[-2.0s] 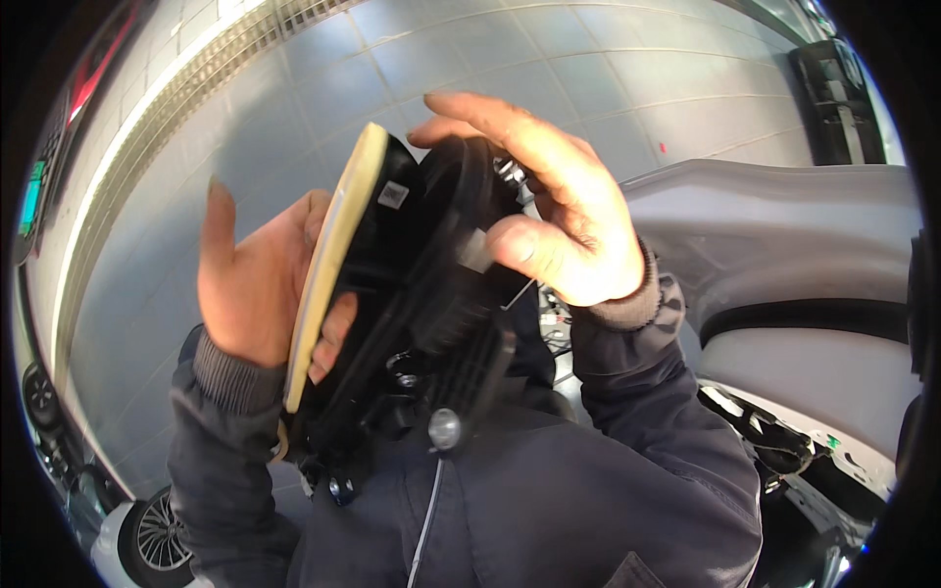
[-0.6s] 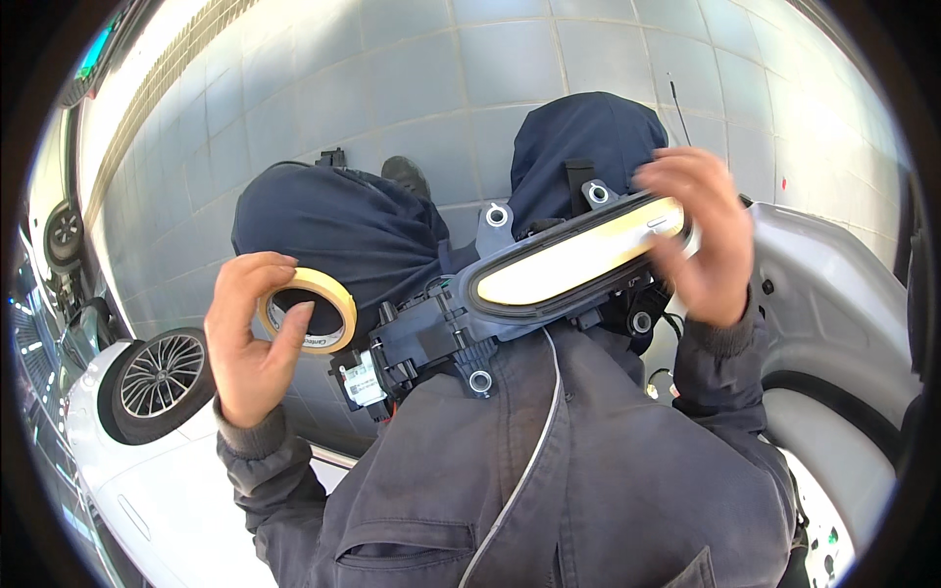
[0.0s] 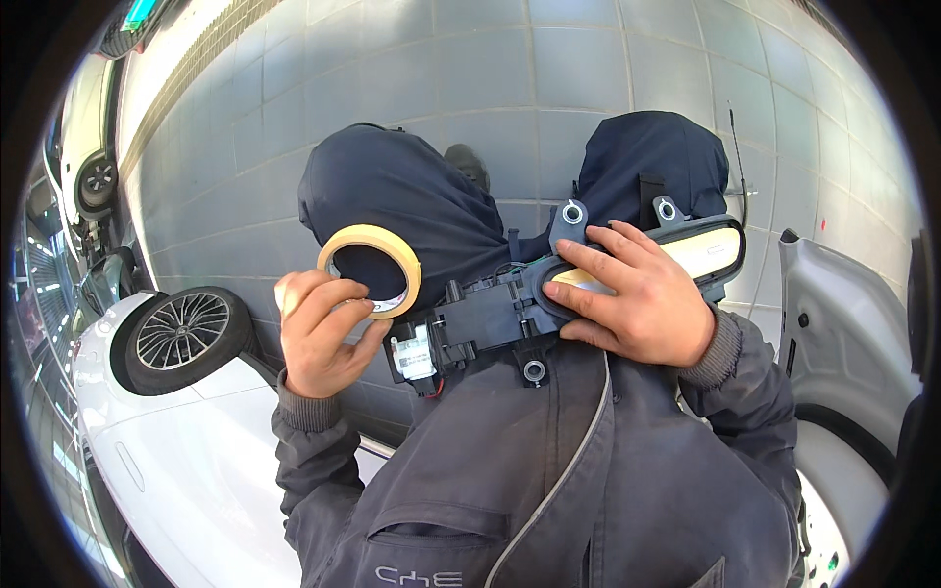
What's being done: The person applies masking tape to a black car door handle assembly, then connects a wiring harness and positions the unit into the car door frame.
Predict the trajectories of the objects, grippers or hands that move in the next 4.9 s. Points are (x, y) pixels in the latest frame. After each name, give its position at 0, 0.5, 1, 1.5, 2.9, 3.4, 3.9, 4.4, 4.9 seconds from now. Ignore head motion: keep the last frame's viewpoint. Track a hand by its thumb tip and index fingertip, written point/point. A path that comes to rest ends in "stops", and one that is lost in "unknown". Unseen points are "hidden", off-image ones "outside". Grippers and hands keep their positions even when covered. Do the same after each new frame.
black car door handle assembly: (559, 298) (565, 287) (635, 257) (635, 257) (590, 276) (602, 269) (585, 273) (582, 281) (581, 283)
roll of yellow masking tape: (368, 272) (364, 238) (501, 211) (540, 216) (481, 315) (483, 307) (495, 314) (484, 304) (443, 307)
left hand: (373, 322)/(366, 305) (383, 290)/(383, 274) (530, 292)/(539, 267) (547, 290)/(558, 269) (487, 345)/(511, 312) (485, 342)/(515, 307) (498, 340)/(528, 305) (492, 326)/(526, 316) (487, 312)/(502, 313)
right hand: (571, 332)/(554, 287) (579, 313)/(576, 269) (609, 281)/(627, 249) (625, 285)/(649, 280) (725, 227)/(740, 229) (724, 274)/(735, 220) (714, 283)/(738, 222) (714, 286)/(739, 231) (712, 290)/(735, 236)

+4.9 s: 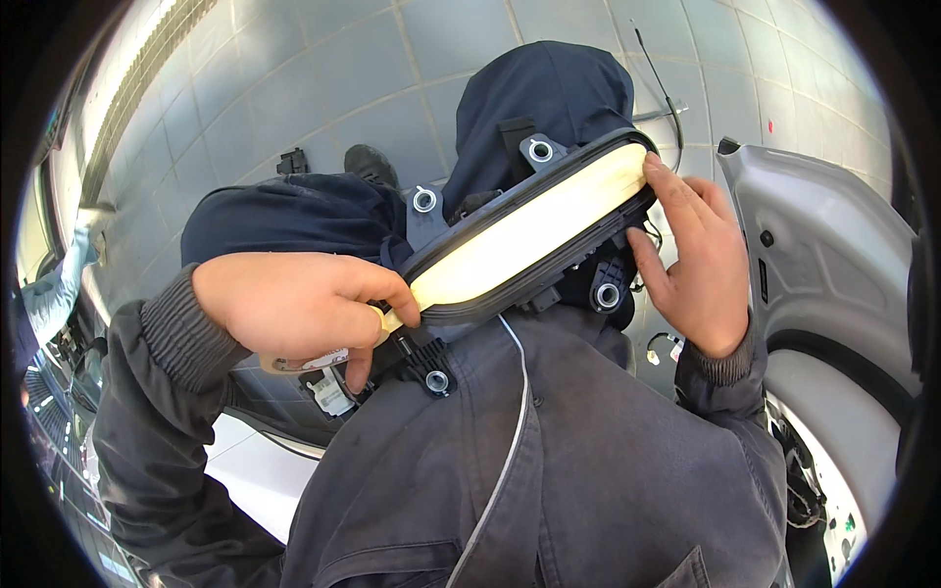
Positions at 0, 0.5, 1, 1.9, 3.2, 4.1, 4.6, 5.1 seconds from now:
black car door handle assembly: (485, 265) (486, 262) (496, 253) (546, 214) (533, 233) stops
roll of yellow masking tape: (324, 344) (324, 346) (368, 358) (409, 333) (410, 310) (418, 285) (419, 276) (414, 285)
left hand: (360, 340)/(395, 326) (363, 338)/(405, 327) (365, 380)/(401, 357) (420, 424)/(468, 410) (480, 314)/(492, 257) (499, 272)/(494, 248) (502, 260)/(494, 244) (480, 276)/(489, 246)
right hand: (640, 235)/(651, 164) (481, 350)/(433, 290) (456, 348)/(429, 282) (484, 307)/(505, 293) (623, 155)/(641, 158) (626, 242)/(646, 163) (594, 230)/(647, 150) (598, 230)/(619, 156)

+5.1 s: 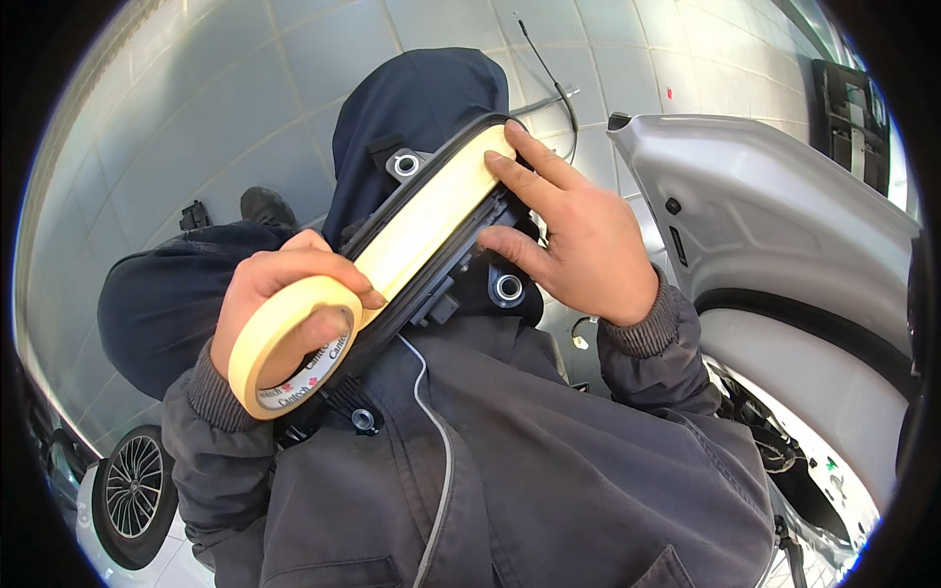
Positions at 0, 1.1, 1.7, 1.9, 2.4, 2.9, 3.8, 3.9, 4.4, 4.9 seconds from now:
black car door handle assembly: (404, 257) (378, 286) (382, 281) (383, 277) (377, 274) (369, 297) (376, 313) (374, 316) (384, 300) (377, 263)
roll of yellow masking tape: (296, 347) (281, 371) (289, 378) (289, 381) (230, 498) (121, 524) (167, 267) (174, 254) (199, 211) (206, 113)
left hand: (349, 329)/(368, 284) (319, 349)/(339, 322) (314, 334)/(321, 330) (322, 342)/(320, 323) (266, 486)/(243, 425) (104, 516)/(74, 447) (253, 350)/(254, 355) (243, 341)/(244, 347) (186, 218)/(187, 226) (149, 66)/(164, 26)
right hand: (485, 240)/(495, 157) (465, 302)/(448, 205) (401, 365)/(339, 312) (394, 363)/(336, 312) (390, 345)/(334, 309) (345, 314)/(313, 237) (379, 322)/(377, 271) (381, 322)/(376, 276) (361, 323)/(370, 272) (305, 267)/(332, 232)

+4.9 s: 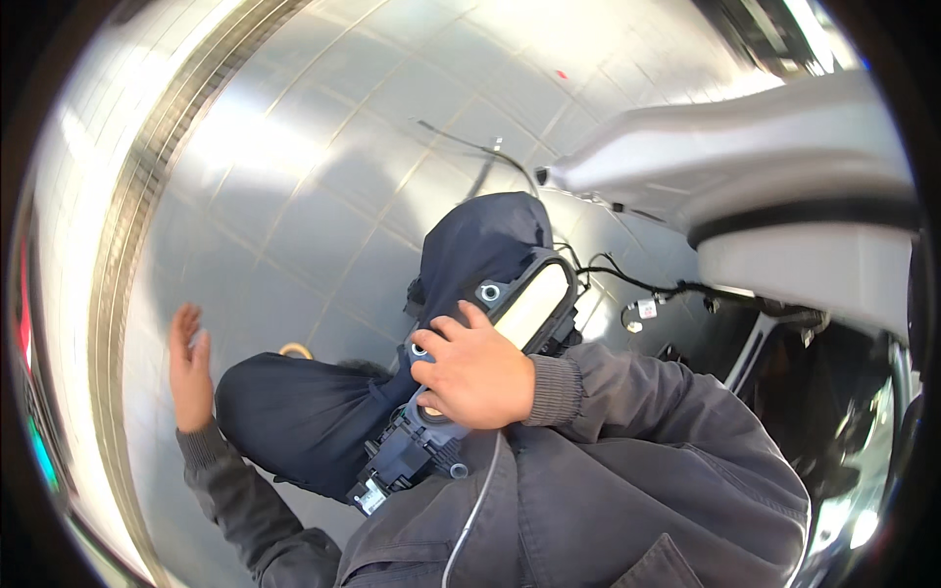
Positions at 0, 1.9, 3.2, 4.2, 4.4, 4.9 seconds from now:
black car door handle assembly: (470, 375) (511, 494) (510, 499) (505, 477) (598, 433) (615, 377)
left hand: (203, 336)/(186, 301) (491, 486)/(510, 471) (473, 483)/(498, 463) (488, 474)/(513, 451) (592, 433)/(613, 400) (624, 388)/(648, 352)
right hand: (430, 403)/(432, 374) (531, 523)/(545, 484) (540, 532)/(552, 488) (630, 515)/(622, 489) (610, 473)/(615, 419) (500, 406)/(579, 368)

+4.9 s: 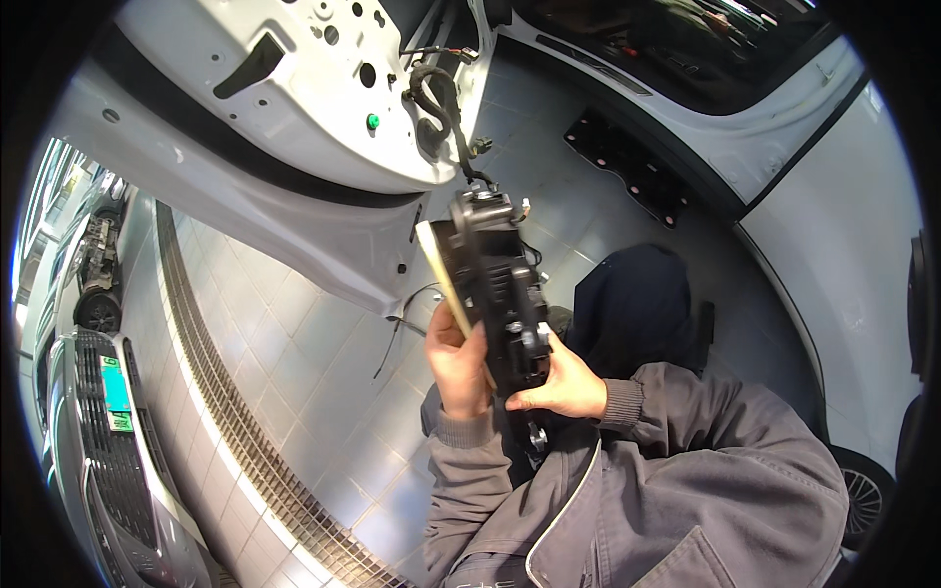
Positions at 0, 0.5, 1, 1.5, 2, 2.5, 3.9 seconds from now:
black car door handle assembly: (497, 309) (629, 331) (618, 334) (559, 347) (617, 366) (605, 401) (623, 433)
black door latch cable: (391, 341) (391, 341) (391, 341) (391, 341) (385, 354) (433, 413) (536, 339)
left hand: (484, 323)/(467, 292) (557, 381)/(570, 275) (575, 461)/(546, 404) (569, 437)/(525, 420) (701, 428)/(655, 452) (698, 429)/(668, 452) (726, 566)/(711, 565)
right hand: (505, 406)/(514, 316) (578, 409)/(574, 361) (615, 379)/(559, 344) (615, 221)/(594, 242) (408, 355)/(397, 352) (446, 403)/(441, 399) (571, 320)/(553, 345)

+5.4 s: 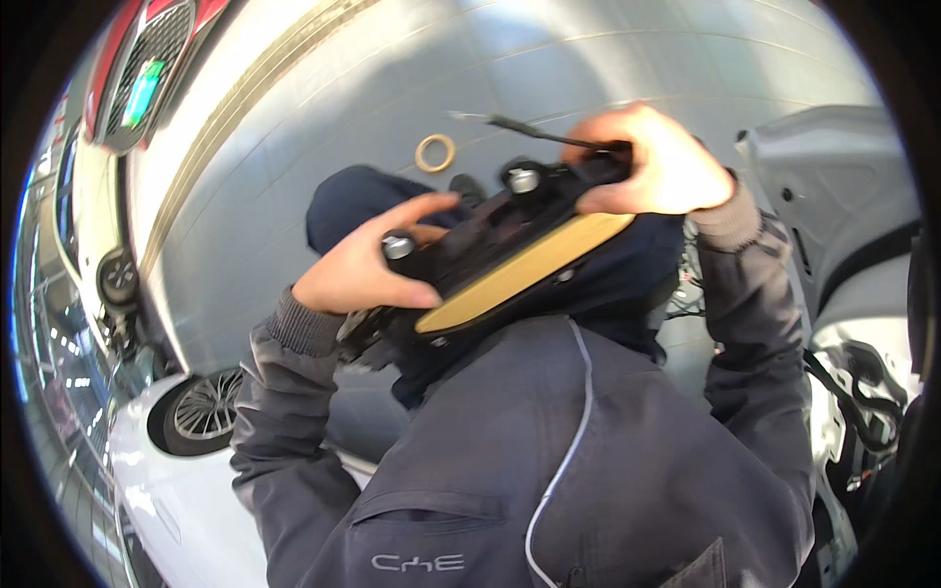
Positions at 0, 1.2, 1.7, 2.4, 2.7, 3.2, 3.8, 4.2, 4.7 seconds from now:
black car door handle assembly: (493, 257) (333, 172) (430, 110) (531, 206) (523, 226) (517, 218) (514, 216) (513, 209) (510, 204)
black door latch cable: (551, 137) (551, 64) (522, 80) (655, 197) (624, 199) (604, 195) (606, 190) (607, 186) (608, 182)
left hand: (449, 301)/(457, 199) (326, 173)/(410, 114) (420, 110)/(502, 129) (516, 178)/(555, 229) (518, 189)/(551, 236) (511, 180)/(548, 232) (505, 174)/(541, 226) (490, 161)/(544, 208) (503, 164)/(545, 221)
right hand: (595, 202)/(578, 159) (540, 70)/(481, 20) (509, 111)/(524, 100) (639, 201)/(647, 216) (615, 195)/(627, 206) (609, 194)/(616, 210) (612, 183)/(628, 199) (610, 179)/(624, 172) (612, 209)/(613, 206)

